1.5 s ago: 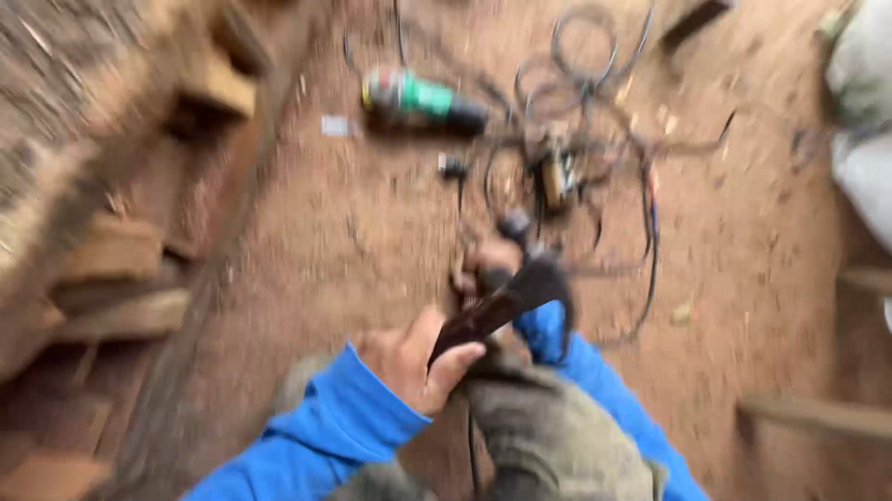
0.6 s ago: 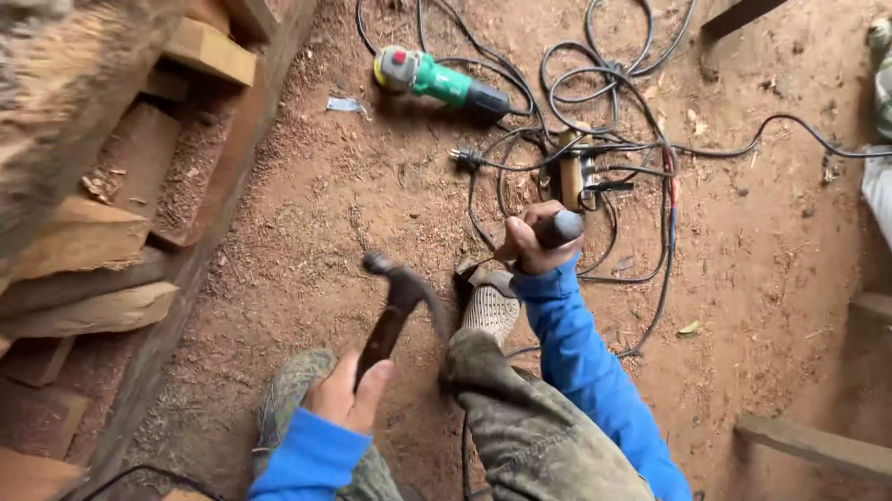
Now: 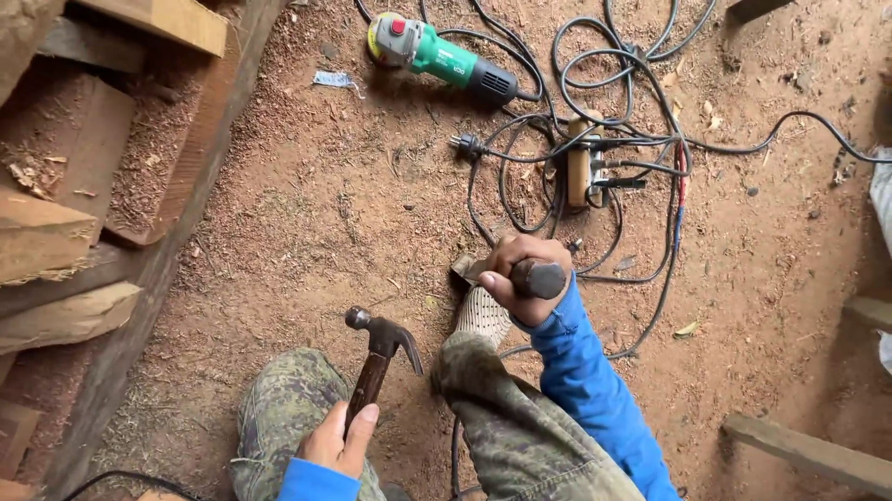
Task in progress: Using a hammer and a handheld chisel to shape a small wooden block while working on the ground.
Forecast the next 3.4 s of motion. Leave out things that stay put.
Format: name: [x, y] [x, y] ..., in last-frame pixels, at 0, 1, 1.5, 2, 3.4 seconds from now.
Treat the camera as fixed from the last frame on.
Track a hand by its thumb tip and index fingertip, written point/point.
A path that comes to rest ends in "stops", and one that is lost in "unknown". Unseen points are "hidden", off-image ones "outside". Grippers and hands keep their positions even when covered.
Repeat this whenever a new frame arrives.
claw hammer with dark wooden handle: [371, 379] [553, 412] [493, 362] [385, 364] [478, 365]
wide chisel with wooden handle and red collar: [521, 276] [516, 264] [500, 285] [517, 283] [506, 277]
left hand: [367, 409]/[356, 430] [500, 395]/[453, 360] [472, 370]/[427, 345] [388, 389]/[368, 395] [477, 396]/[434, 371]

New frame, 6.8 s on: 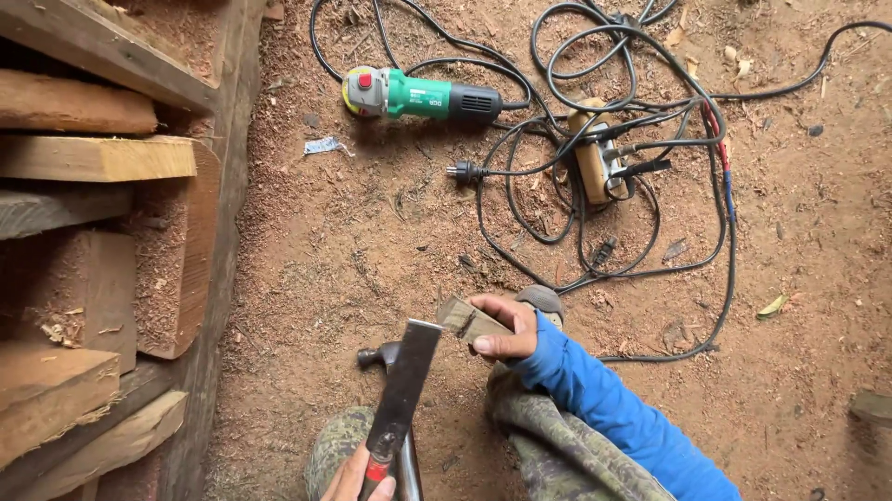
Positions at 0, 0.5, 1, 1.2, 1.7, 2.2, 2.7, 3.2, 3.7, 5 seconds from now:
wide chisel with wooden handle and red collar: [382, 452] [401, 455] [415, 474] [419, 480] [431, 496] [452, 470] [390, 439] [423, 419] [454, 413] [546, 341]
small notched wooden block: [471, 324] [481, 329] [481, 339] [477, 335] [474, 334] [481, 318] [478, 297] [476, 278] hidden [457, 295]
left hand: [385, 479]/[366, 435] [401, 472]/[386, 434] unknown
right hand: [481, 345]/[461, 308] [478, 354]/[463, 319] [478, 372]/[474, 326] [472, 368]/[477, 312] [470, 367]/[474, 310] [474, 343]/[485, 288] [476, 321]/[476, 273] [487, 294]/[492, 275] [480, 358]/[459, 303] [496, 326]/[510, 330]

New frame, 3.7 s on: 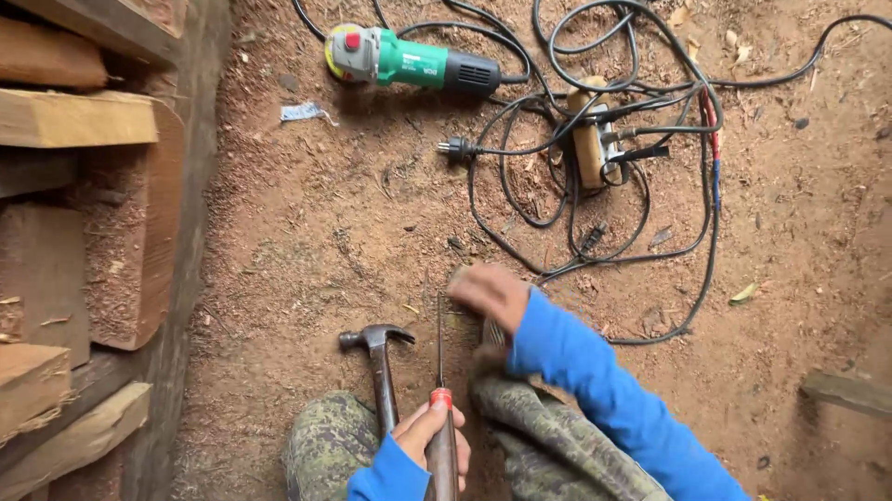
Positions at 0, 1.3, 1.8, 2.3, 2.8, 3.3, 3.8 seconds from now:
claw hammer with dark wooden handle: [383, 392] [474, 435] outside [592, 485] outside [382, 386] [369, 407]
wide chisel with wooden handle and red collar: [442, 404] [546, 335] [559, 313] [589, 287] [536, 338] [581, 316] [417, 379]
small notched wooden block: hidden [457, 286] [457, 286] [457, 286] [457, 286] [457, 286] [443, 320]
left hand: [439, 407]/[458, 424] [465, 483]/[449, 429] [561, 492]/[580, 464] outside/[629, 486] outside/[583, 465] [426, 419]/[409, 406] [411, 439]/[399, 425]
right hand: [474, 350]/[455, 293] [494, 318]/[508, 322] [494, 294]/[510, 302] [541, 266]/[542, 278] [477, 310]/[492, 319] [523, 292]/[523, 295] [441, 332]/[439, 297]

